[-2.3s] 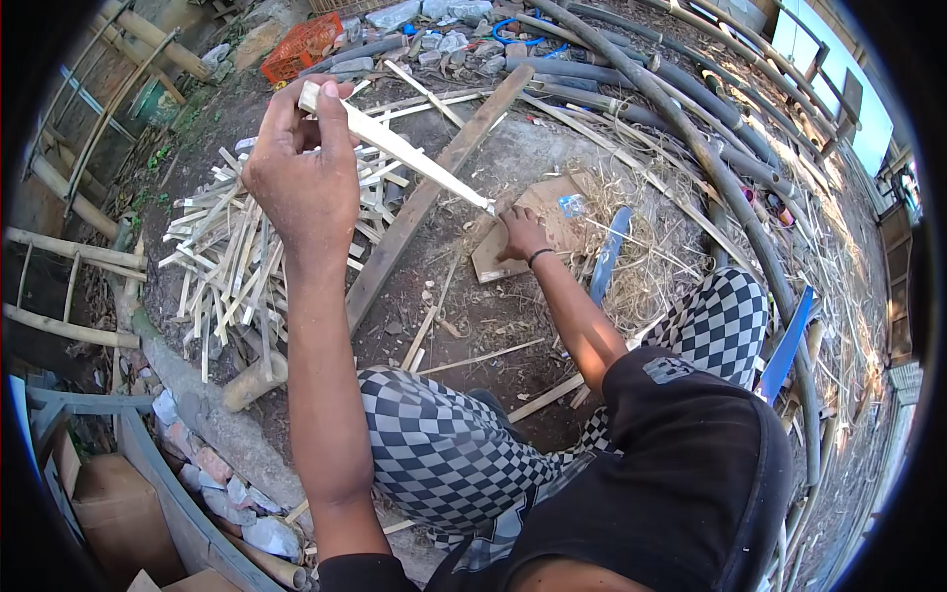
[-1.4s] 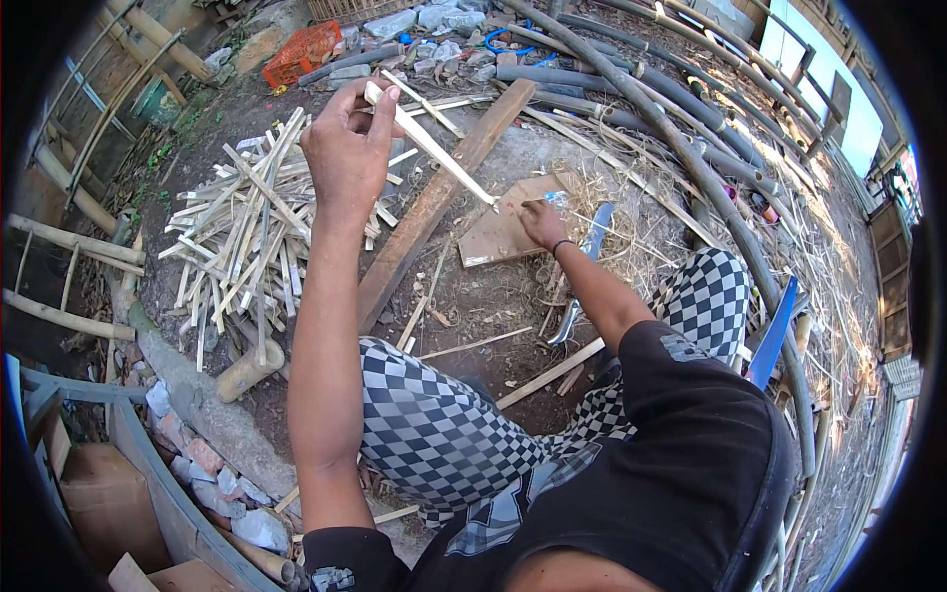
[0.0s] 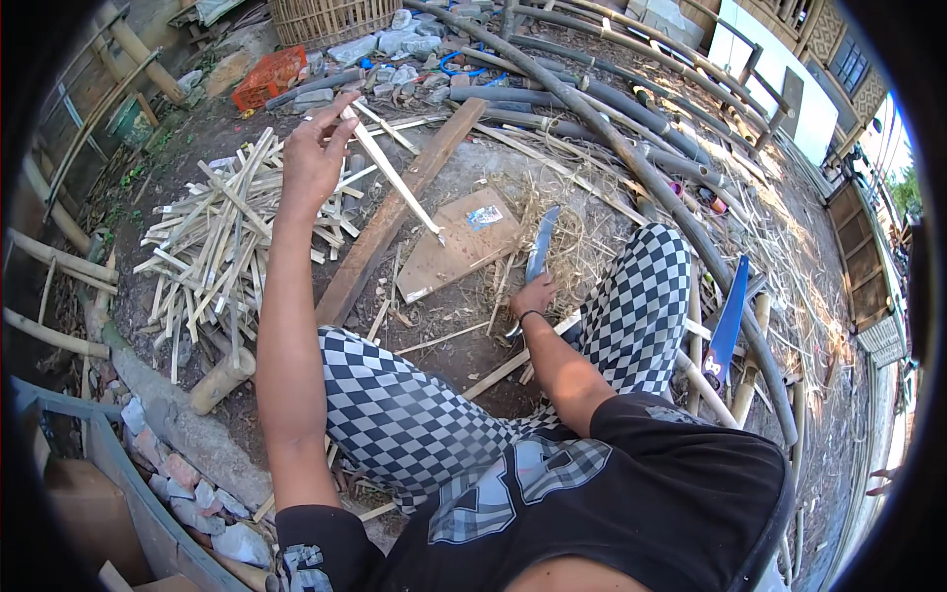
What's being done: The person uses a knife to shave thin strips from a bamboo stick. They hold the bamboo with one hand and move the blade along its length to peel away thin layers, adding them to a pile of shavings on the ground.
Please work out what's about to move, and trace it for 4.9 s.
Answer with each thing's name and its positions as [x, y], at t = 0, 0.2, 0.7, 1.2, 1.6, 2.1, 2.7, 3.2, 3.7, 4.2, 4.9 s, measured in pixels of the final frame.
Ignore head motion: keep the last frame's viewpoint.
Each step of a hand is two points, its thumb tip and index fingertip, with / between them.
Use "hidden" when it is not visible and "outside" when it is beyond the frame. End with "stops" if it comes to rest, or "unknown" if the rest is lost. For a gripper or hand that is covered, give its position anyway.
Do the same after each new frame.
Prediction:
flat bamboo strip: [394, 175] [392, 176] [396, 177] [429, 153] [462, 149] [479, 142] [469, 135] [468, 137] [471, 128] [464, 145] [434, 141]
large knife with metal handle: [534, 266] [519, 296] [512, 146] [470, 153] [471, 131] [487, 115] [465, 110] [482, 121] [473, 110] [482, 131] [443, 146]
left hand: [357, 116]/[357, 91] [357, 120]/[357, 98] [362, 125]/[357, 110] [401, 115]/[399, 97] [436, 116]/[440, 102] [461, 114]/[468, 100] [455, 109]/[461, 96] [453, 108]/[455, 99] [460, 105]/[464, 93] [446, 102]/[444, 91] [420, 105]/[417, 91]
right hand: [531, 280]/[541, 270] [515, 265]/[520, 271] [509, 127]/[489, 148] [472, 140]/[462, 158] [482, 157]/[483, 142] [497, 147]/[509, 126] [477, 160]/[487, 130] [491, 138]/[504, 117] [481, 139]/[491, 116] [494, 143]/[502, 123] [454, 158]/[461, 138]

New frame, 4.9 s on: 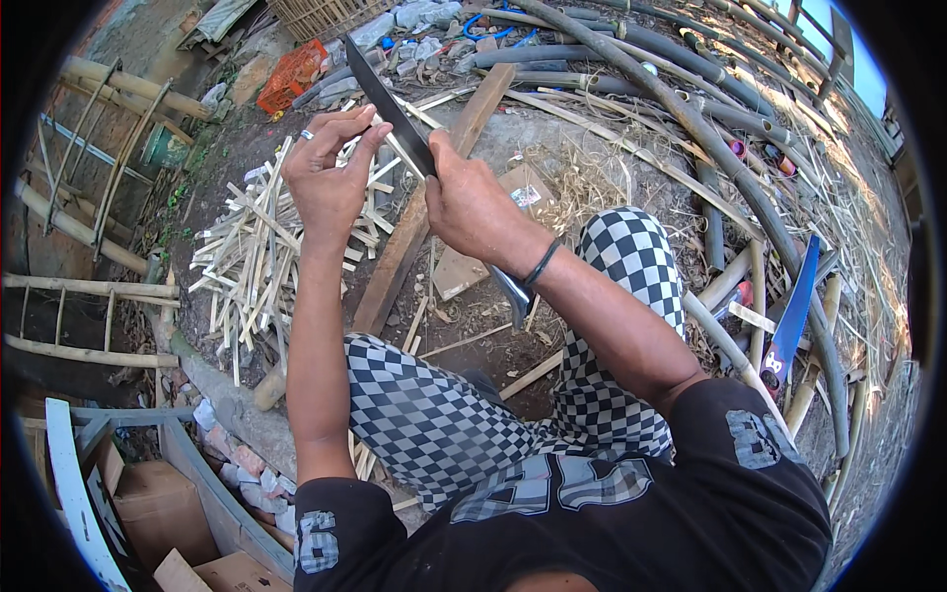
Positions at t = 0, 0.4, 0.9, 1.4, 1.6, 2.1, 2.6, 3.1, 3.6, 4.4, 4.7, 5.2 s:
flat bamboo strip: [407, 160] [406, 160] [397, 174] [402, 179] [399, 200] [383, 213] [378, 215] [383, 209] [381, 207] [382, 207] [384, 203] [383, 211]
large knife with metal handle: [423, 160] [416, 148] [419, 183] [434, 182] [448, 217] [463, 229] [473, 233] [473, 239] [453, 204] [487, 238] [452, 202] [494, 241]
left hand: [381, 123]/[374, 110] [382, 129]/[375, 113] [365, 126]/[357, 119] [374, 134]/[363, 123] [374, 139]/[363, 128] [352, 154]/[345, 142] [347, 158]/[342, 146] [356, 156]/[345, 150] [353, 154]/[342, 148] [339, 151]/[330, 149] [347, 149]/[337, 144] [347, 154]/[337, 148]
right hand: [435, 173]/[440, 148] [436, 184]/[435, 155] [436, 208]/[436, 185] [447, 199]/[442, 169] [458, 236]/[458, 213] [474, 244]/[475, 229] [485, 251]/[489, 239] [478, 244]/[484, 236] [459, 221]/[464, 211] [496, 250]/[501, 242] [463, 216]/[464, 206] [501, 250]/[503, 243]

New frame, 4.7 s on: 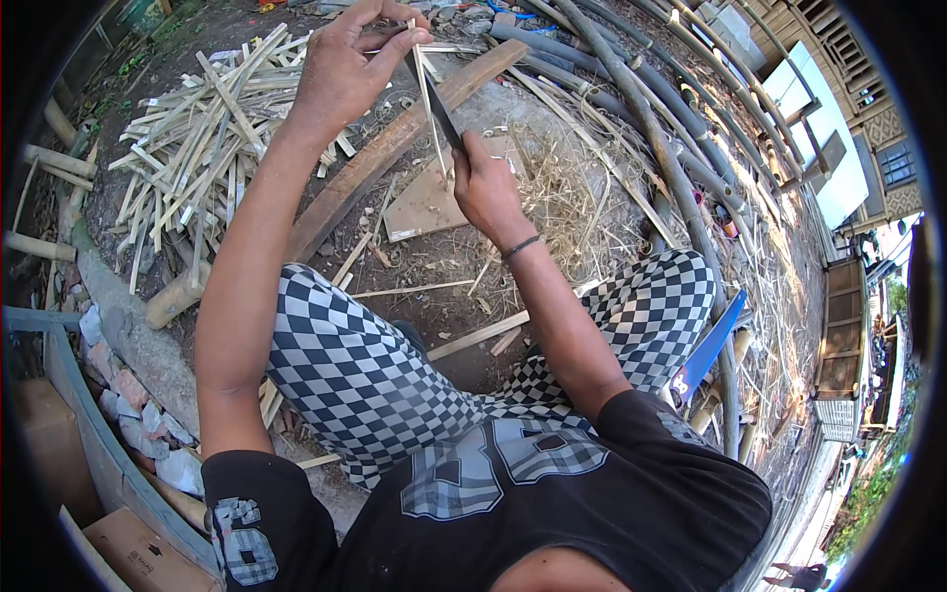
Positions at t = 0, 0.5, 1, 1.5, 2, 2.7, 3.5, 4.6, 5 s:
flat bamboo strip: [428, 104] [428, 110] [413, 105] [440, 108] [456, 104] [435, 102] [424, 100] [436, 125] [423, 129]
large knife with metal handle: [454, 141] [459, 197] [492, 156] [483, 121] [470, 86] [444, 138] [449, 121] [404, 134] [392, 143]
left hand: [422, 31]/[411, 21] [426, 34]/[417, 23] [375, 22]/[372, 25] [416, 51]/[417, 31] [446, 65]/[449, 45] [423, 55]/[424, 34] [400, 51]/[402, 36] [379, 83]/[383, 63] [357, 87]/[351, 72]
right hand: [460, 158]/[463, 150] [464, 208]/[467, 202] [487, 161]/[493, 159] [483, 140]/[493, 128] [473, 120]/[489, 110] [448, 147]/[455, 141] [445, 140]/[455, 133] [425, 172]/[429, 162] [421, 199]/[419, 181]

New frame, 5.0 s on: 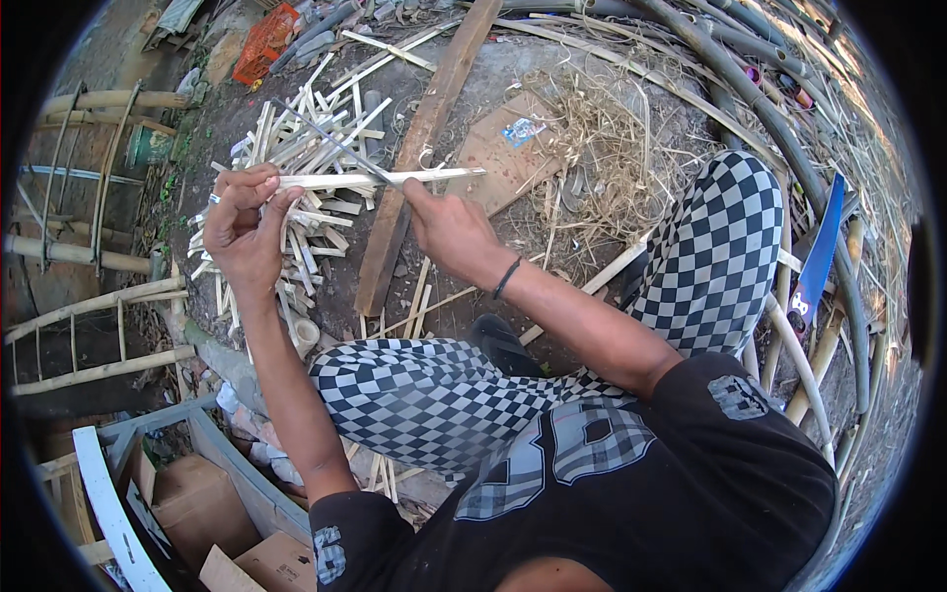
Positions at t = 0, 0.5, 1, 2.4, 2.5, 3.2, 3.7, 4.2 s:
flat bamboo strip: [370, 179] [371, 175] [362, 177] [366, 188] [357, 178] [356, 176] [357, 169] [399, 169]
large knife with metal handle: [385, 178] [397, 180] [431, 184] [467, 193] [478, 191] [491, 216] [452, 175] [403, 179]
left hand: [292, 184]/[273, 184] [274, 179]/[258, 186] [268, 179]/[254, 179] [263, 183]/[248, 183] [264, 182]/[248, 182] [253, 175]/[238, 174] [266, 160]/[251, 163] [299, 158]/[284, 161]
right hand: [437, 213]/[429, 197] [441, 209]/[437, 195] [463, 213]/[455, 197] [485, 211]/[478, 197] [492, 208]/[488, 195] [496, 231]/[499, 217] [458, 188]/[465, 186] [437, 215]/[433, 195]

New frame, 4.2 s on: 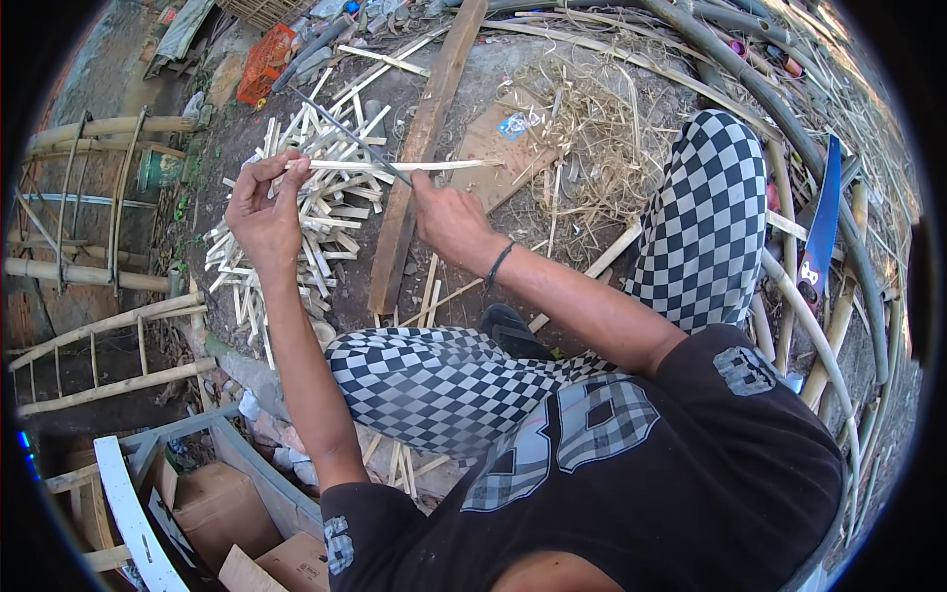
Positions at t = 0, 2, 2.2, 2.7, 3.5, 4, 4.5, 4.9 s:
flat bamboo strip: [392, 166] [385, 158] [381, 160] [376, 162] [374, 164] [363, 160] [390, 162] [379, 164]
large knife with metal handle: [400, 176] [472, 176] [512, 186] [516, 189] [476, 184] [399, 159] [369, 169] [393, 159]
left hand: [300, 163]/[287, 166] [280, 159]/[269, 164] [281, 162]/[269, 167] [268, 168]/[258, 175] [268, 171]/[266, 166] [292, 159]/[288, 147] [321, 162]/[314, 159] [318, 166]/[309, 163]
right hand: [433, 208]/[428, 189] [490, 203]/[490, 193] [519, 200]/[517, 193] [510, 184]/[511, 196] [472, 177]/[474, 192] [408, 168]/[413, 158] [408, 202]/[402, 180] [422, 185]/[420, 171]

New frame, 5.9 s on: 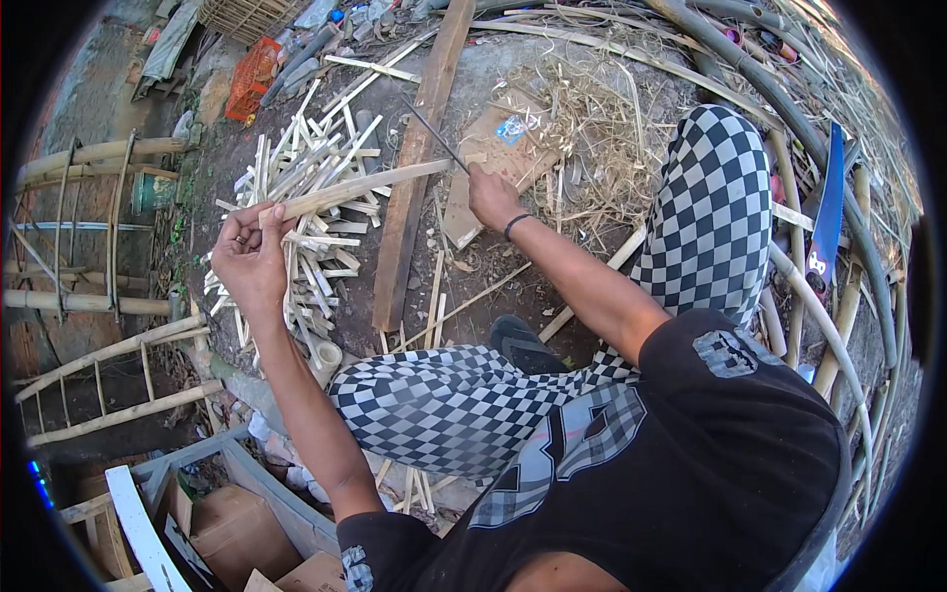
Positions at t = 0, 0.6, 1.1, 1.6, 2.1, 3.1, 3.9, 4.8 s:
flat bamboo strip: [355, 186] [356, 186] [359, 182] [375, 177] [381, 172] [390, 178] [383, 175] [361, 184]
large knife with metal handle: [462, 166] [444, 166] [482, 180] [428, 173] [392, 198] [433, 173] [484, 168] [419, 179]
left hand: [276, 203]/[271, 201] [272, 205]/[266, 203] [275, 200]/[271, 196] [285, 194]/[279, 190] [290, 186]/[288, 183] [298, 190]/[294, 190] [289, 196]/[288, 194] [265, 197]/[263, 199]
right hand: [471, 178]/[473, 170] [470, 185]/[460, 171] [488, 193]/[492, 185] [436, 181]/[441, 180] [410, 212]/[414, 203] [455, 194]/[448, 177] [492, 183]/[485, 169] [451, 200]/[445, 189]

